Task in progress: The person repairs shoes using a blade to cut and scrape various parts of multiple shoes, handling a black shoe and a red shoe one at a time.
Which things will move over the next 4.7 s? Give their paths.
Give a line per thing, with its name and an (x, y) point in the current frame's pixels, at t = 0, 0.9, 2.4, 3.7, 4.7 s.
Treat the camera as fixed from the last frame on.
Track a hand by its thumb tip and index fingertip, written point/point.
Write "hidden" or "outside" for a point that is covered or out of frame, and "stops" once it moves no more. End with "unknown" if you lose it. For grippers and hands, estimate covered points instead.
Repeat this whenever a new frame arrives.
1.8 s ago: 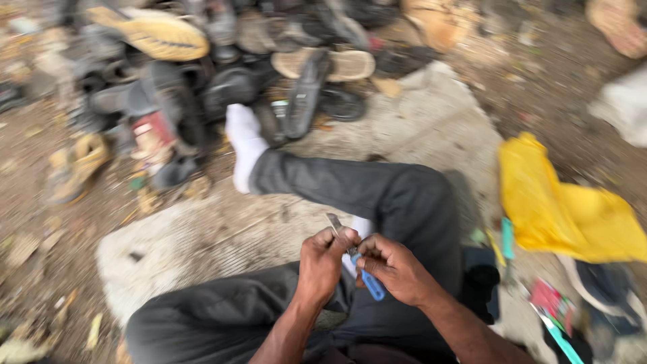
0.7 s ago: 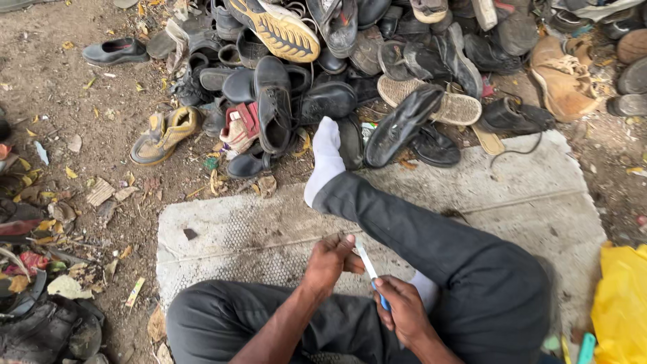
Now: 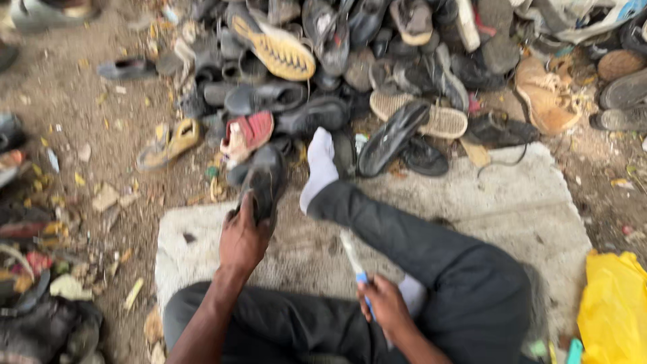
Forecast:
blue-handled knife: (359, 273) (307, 265) (322, 281) hidden (323, 245)
dusty black leather shoe: (263, 182) (273, 251) (297, 254) (327, 252) (281, 266)
left hand: (267, 222)/(249, 193) (279, 253)/(281, 250) (314, 257)/(307, 254) (348, 244)/(347, 248) (318, 232)/(312, 232)
right hand: (360, 284)/(360, 289) (317, 278)/(323, 274) (323, 281)/(323, 285) (314, 267)/(311, 265) (323, 247)/(325, 249)

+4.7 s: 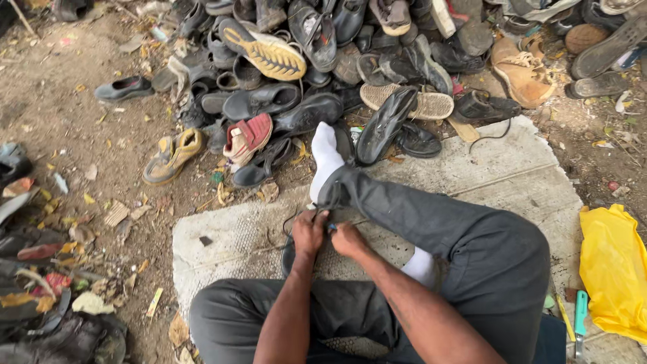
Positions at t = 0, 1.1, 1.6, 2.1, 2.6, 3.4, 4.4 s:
blue-handled knife: (331, 227) (336, 257) (346, 277) (348, 286) (348, 236) (323, 223) (337, 256)
dusty black leather shoe: (298, 241) (315, 209) (320, 230) (330, 230) (320, 232) stops
left hand: (325, 212)/(320, 214) (322, 216)/(304, 213) (320, 211)/(306, 211) (311, 214)/(303, 217) (286, 240)/(255, 213) (307, 229)/(300, 239) (300, 251)/(295, 262)
right hand: (331, 229)/(333, 232) (337, 263)/(340, 262) (350, 286)/(349, 284) (350, 299)/(353, 295) (355, 249)/(354, 240) (343, 237)/(328, 221) (357, 268)/(338, 252)

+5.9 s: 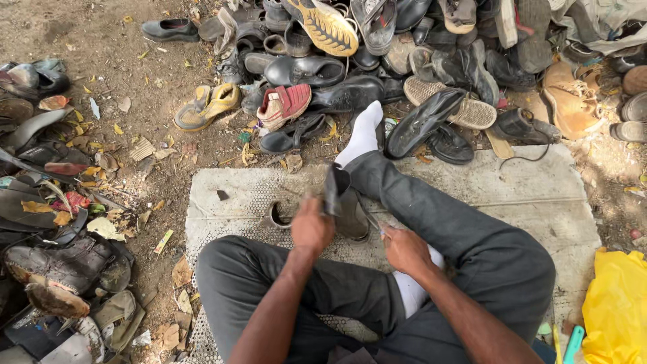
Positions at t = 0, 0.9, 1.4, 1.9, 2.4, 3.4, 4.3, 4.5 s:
blue-handled knife: (376, 224) (353, 218) (360, 220) (358, 221) (514, 186) (372, 201) (337, 205) (332, 211)
dusty black leather shoe: (349, 210) (331, 211) (331, 211) (343, 211) (443, 214) hidden hidden hidden
small black strap shoe: (291, 134) (291, 134) (278, 129) (300, 167) (314, 177) stops
left hand: (327, 207)/(321, 189) (196, 245)/(191, 244) (317, 131)/(314, 126) (287, 202)/(289, 193) (304, 192)/(305, 200) (323, 200)/(320, 202) stops
right hand: (386, 238)/(382, 223) (357, 234)/(356, 217) (353, 233)/(366, 235) (353, 244)/(353, 244) (493, 213)/(481, 204) (372, 209)/(377, 211) (342, 208)/(341, 220) (331, 214)/(331, 223)

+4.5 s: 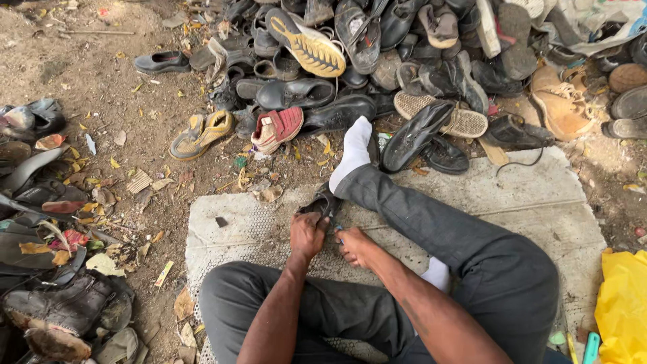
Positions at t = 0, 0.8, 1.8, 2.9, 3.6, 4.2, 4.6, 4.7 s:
blue-handled knife: (338, 233) (346, 259) hidden (353, 213) (364, 234) (355, 225) (347, 233) (349, 239)
small black strap shoe: (321, 206) (330, 212) (355, 214) (330, 213) (322, 215) (317, 222) (312, 222) (310, 221)
left hand: (327, 219)/(320, 226) (342, 223)/(339, 226) (355, 201)/(357, 198) (347, 212)/(341, 209) (346, 210)/(342, 209) (340, 211)/(337, 211) (330, 212)/(326, 210) (327, 211)/(324, 214)
right hand: (336, 236)/(337, 245) (345, 262)/(346, 276) (341, 255)/(340, 262) (353, 218)/(351, 219) (369, 244)/(364, 240) (358, 229)/(361, 231) (352, 237)/(356, 241) (351, 244)/(356, 248)

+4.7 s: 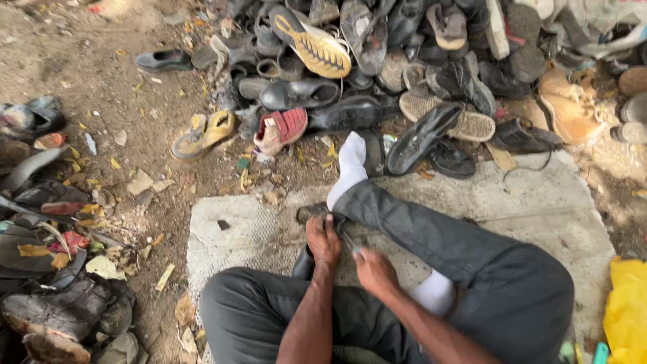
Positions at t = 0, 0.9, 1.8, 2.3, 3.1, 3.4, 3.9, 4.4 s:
blue-handled knife: (352, 246) (352, 263) (331, 235) (350, 247) (351, 266) (342, 259) (352, 290) (378, 284)
small black strap shoe: (313, 227) (311, 233) (311, 222) (332, 218) (315, 225) (317, 221) (319, 225) (343, 233)
left hand: (330, 217)/(327, 220) (325, 216)/(323, 218) (322, 224)/(318, 230) (344, 230)/(338, 232) (334, 230)/(328, 233) (329, 226)/(322, 239) (338, 261)/(328, 250) (369, 246)/(360, 245)
right hand: (354, 251)/(359, 254) (354, 269)/(357, 270) (334, 239)/(337, 238) (351, 249)/(355, 249) (354, 268)/(356, 267) (343, 268)/(346, 269) (353, 296)/(359, 297) (379, 290)/(384, 296)

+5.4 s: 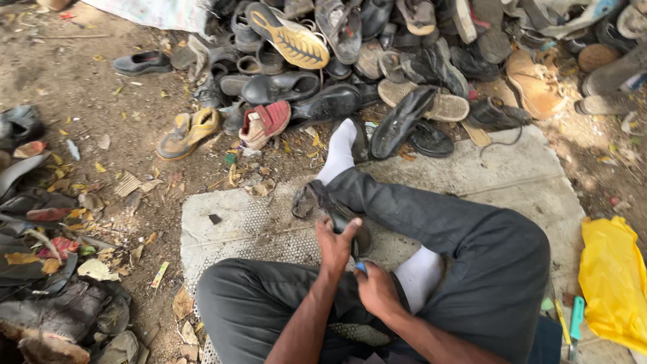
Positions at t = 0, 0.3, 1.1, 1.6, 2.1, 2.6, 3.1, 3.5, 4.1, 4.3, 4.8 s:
blue-handled knife: (360, 265) (352, 218) (337, 237) (340, 240) (374, 208) (364, 224) (351, 227) (356, 229) (382, 234) (553, 117) (427, 60)
small black strap shoe: (334, 212) (330, 220) (325, 220) (330, 228) (333, 218) (333, 218) (335, 218) (331, 221) (354, 241) (545, 45) hidden
left hand: (351, 219)/(339, 212) (327, 227)/(310, 232) (318, 227)/(311, 238) (331, 240)/(327, 252) (224, 294)/(233, 291) (339, 230)/(313, 209) (354, 239)/(315, 208) (307, 230)/(308, 222) (244, 214)/(229, 211) (263, 207)/(261, 213) (280, 200)/(276, 211)
right hand: (357, 267)/(357, 265) (360, 231)/(356, 220) (350, 241)/(342, 238) (351, 240)/(351, 242) (380, 223)/(380, 219) (379, 235)/(374, 228) (358, 228)/(354, 223) (355, 239)/(363, 240) (379, 240)/(378, 242) (524, 112)/(517, 117) (428, 74)/(441, 63)

